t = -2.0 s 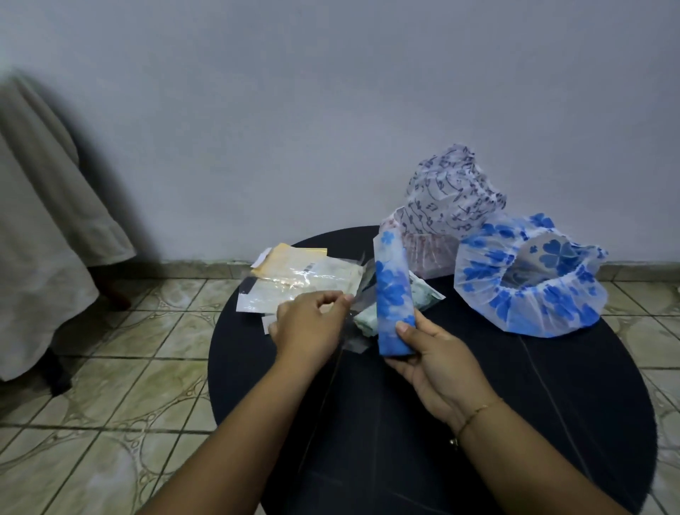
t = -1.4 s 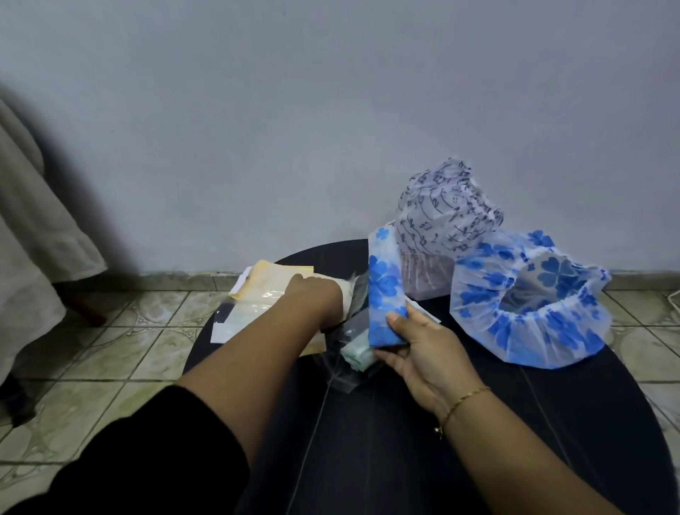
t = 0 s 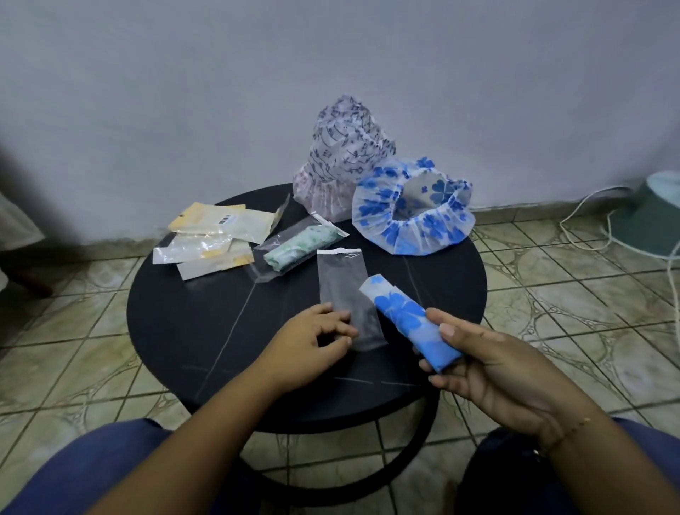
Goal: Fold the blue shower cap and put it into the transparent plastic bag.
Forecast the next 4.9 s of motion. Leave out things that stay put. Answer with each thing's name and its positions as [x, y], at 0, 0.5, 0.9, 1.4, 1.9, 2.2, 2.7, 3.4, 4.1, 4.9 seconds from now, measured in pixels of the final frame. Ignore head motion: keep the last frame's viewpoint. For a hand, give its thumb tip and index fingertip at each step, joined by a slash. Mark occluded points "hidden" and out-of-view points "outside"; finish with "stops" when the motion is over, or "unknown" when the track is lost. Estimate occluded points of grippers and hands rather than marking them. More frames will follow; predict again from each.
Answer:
blue clover shower cap: [411, 322] [427, 355] [429, 362] [402, 357] [373, 338] [368, 333] [356, 308] [352, 285] [341, 279] [324, 249]
transparent plastic bag: [348, 296] [369, 291] [368, 290] [365, 287] [356, 290] [354, 287] [348, 289] [349, 283] [338, 281] [324, 249]
left hand: [348, 338]/[361, 338] [360, 347]/[361, 334] [364, 348]/[369, 304] [366, 348]/[366, 308] [366, 348]/[363, 302] [362, 346]/[360, 292] [360, 344]/[358, 289] [362, 339]/[361, 288] [345, 310]/[344, 325] [330, 289]/[308, 271]
right hand: [437, 331]/[419, 315] [512, 406]/[445, 348] [480, 409]/[434, 363] [416, 381]/[406, 349] [388, 360]/[374, 330] [380, 361]/[373, 323] [362, 330]/[363, 319] [357, 312]/[366, 272] [359, 292]/[360, 286] [358, 254]/[360, 234]

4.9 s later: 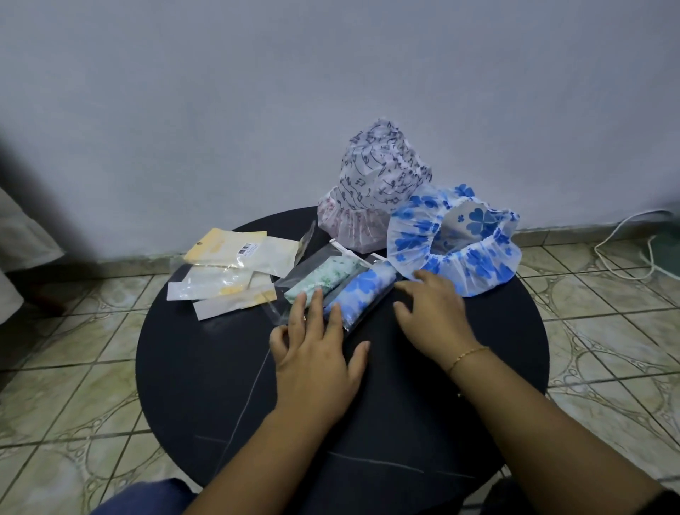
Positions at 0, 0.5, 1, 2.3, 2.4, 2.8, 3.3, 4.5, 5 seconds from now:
blue clover shower cap: [360, 294] [361, 285] [351, 296] [350, 291] [339, 292] [328, 302] [443, 290] [472, 292] [472, 292]
transparent plastic bag: [360, 294] [361, 285] [350, 297] [348, 293] [336, 294] [326, 303] [455, 304] [473, 296] [473, 296]
blue clover shower cap: [454, 240] [467, 264] [455, 335] [356, 435] [352, 431] [323, 429] [323, 417] [351, 338] [349, 390]
green shower cap in clear bag: [321, 278] [321, 278] [321, 278] [321, 278] [313, 274] [320, 283] [460, 271] [497, 278] [497, 278]
left hand: [366, 341]/[338, 315] [378, 340]/[355, 324] [414, 367]/[403, 358] [323, 478]/[310, 343] [317, 475]/[309, 345] [279, 470]/[289, 344] [290, 455]/[291, 334] [259, 378]/[270, 333] [326, 361]/[315, 362]
right hand: [396, 297]/[397, 272] [417, 321]/[440, 308] [519, 277]/[498, 268] [395, 287]/[382, 266] [364, 285]/[344, 251] [339, 296]/[321, 268] [442, 287]/[469, 268] [436, 308]/[441, 310] [430, 308]/[444, 308]

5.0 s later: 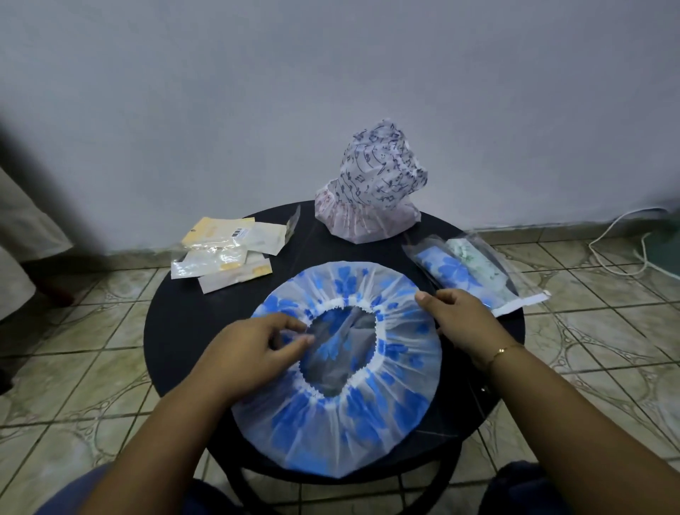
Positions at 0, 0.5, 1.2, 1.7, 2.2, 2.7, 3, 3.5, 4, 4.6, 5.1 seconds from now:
blue clover shower cap: [338, 363] [324, 368] [332, 380] [332, 358] [332, 362] [336, 347] [345, 345] [347, 341] [355, 343] stops
left hand: [316, 333]/[307, 336] [295, 268]/[284, 296] [288, 278]/[280, 304] [261, 278]/[258, 283] [271, 408]/[276, 313] [303, 364]/[288, 329] [306, 316]/[300, 289] [307, 335]/[293, 318] [333, 326]/[335, 290] [317, 311]/[302, 330] [314, 336]/[308, 290]
right hand: [414, 290]/[429, 292] [398, 307]/[408, 325] [401, 281]/[398, 286] [405, 276]/[408, 274] [390, 374]/[393, 307] [401, 305]/[404, 283] [384, 328]/[404, 297] [385, 323]/[402, 286] [372, 327]/[405, 295] [400, 303]/[403, 292] [397, 325]/[410, 296]

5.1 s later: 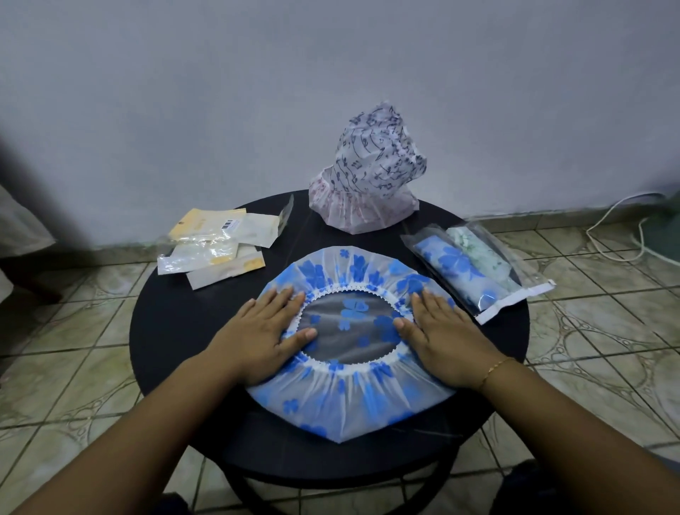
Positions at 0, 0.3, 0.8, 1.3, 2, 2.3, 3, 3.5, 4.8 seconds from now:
blue clover shower cap: [351, 340] [350, 342] [344, 343] [333, 314] [331, 309] [332, 305] [337, 307] [330, 328] [327, 308]
left hand: [310, 334]/[304, 284] [254, 313]/[273, 287] [248, 392]/[274, 351] [239, 322]/[239, 346] [248, 289]/[234, 278] [339, 324]/[346, 298] [340, 323]/[320, 276] [302, 313]/[305, 306] [348, 379]/[345, 382]
right hand: [397, 319]/[410, 288] [454, 314]/[422, 289] [455, 355]/[428, 326] [427, 303]/[438, 328] [412, 287]/[421, 275] [341, 304]/[342, 276] [368, 296]/[371, 271] [339, 294]/[345, 277] [377, 397]/[365, 371]

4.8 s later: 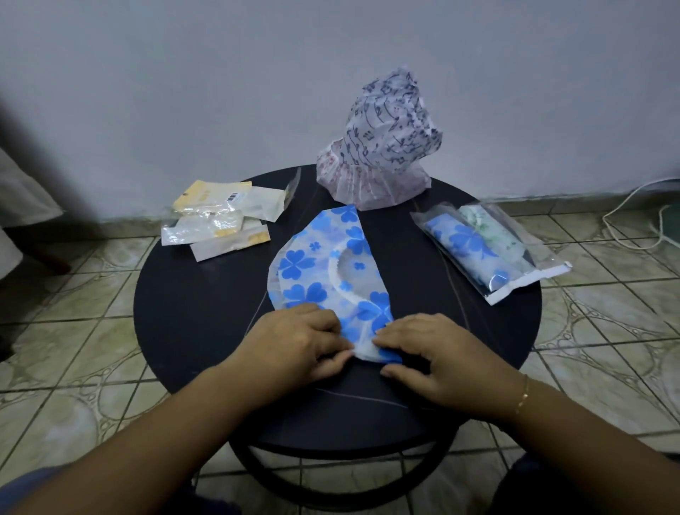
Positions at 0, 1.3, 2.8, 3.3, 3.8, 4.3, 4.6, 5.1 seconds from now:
blue clover shower cap: [333, 282] [332, 270] [336, 280] [333, 275] [339, 277] [341, 278] [340, 276] [345, 273]
left hand: [352, 354]/[349, 357] [367, 318]/[362, 310] [338, 312]/[321, 316] [355, 336]/[357, 316] [351, 306]/[351, 306] [350, 313]/[324, 307] [357, 319]/[349, 312] [352, 306]/[350, 305]
right hand: [381, 373]/[370, 347] [379, 313]/[375, 305] [379, 306]/[380, 297] [381, 311]/[367, 306] [381, 300]/[373, 288] [371, 293]/[380, 292] [380, 309]/[366, 303] [375, 303]/[365, 288]

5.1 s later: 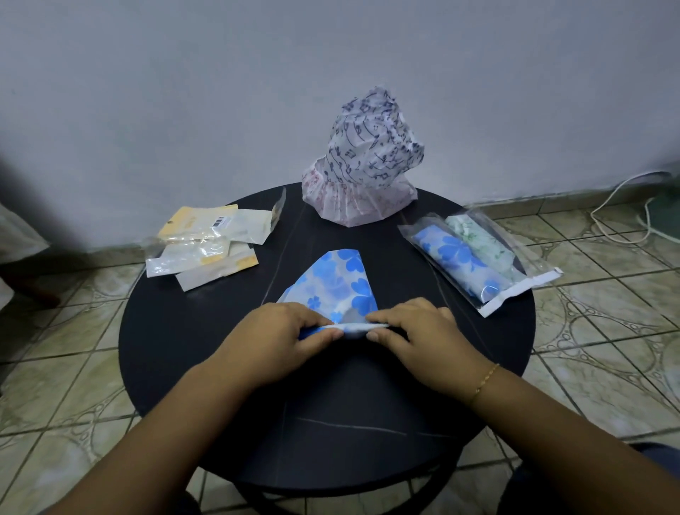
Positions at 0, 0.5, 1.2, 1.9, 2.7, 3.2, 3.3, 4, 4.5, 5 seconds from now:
blue clover shower cap: [334, 295] [338, 309] [342, 304] [338, 310] [303, 300] [298, 302] [303, 303] [300, 305] [300, 306] [309, 308]
left hand: [343, 330]/[341, 327] [333, 318]/[312, 331] [345, 330]/[339, 331] [353, 340]/[342, 312] [334, 322]/[331, 281] [330, 322]/[325, 271] [324, 319]/[308, 277] [304, 334]/[306, 278] [307, 332]/[309, 284] [300, 305]/[282, 306]
right hand: [366, 324]/[355, 309] [360, 311]/[369, 312] [366, 330]/[353, 315] [346, 321]/[348, 300] [344, 279]/[359, 281] [316, 306]/[319, 271] [319, 307]/[320, 273] [327, 307]/[324, 273] [340, 306]/[335, 276] [321, 317]/[325, 311]

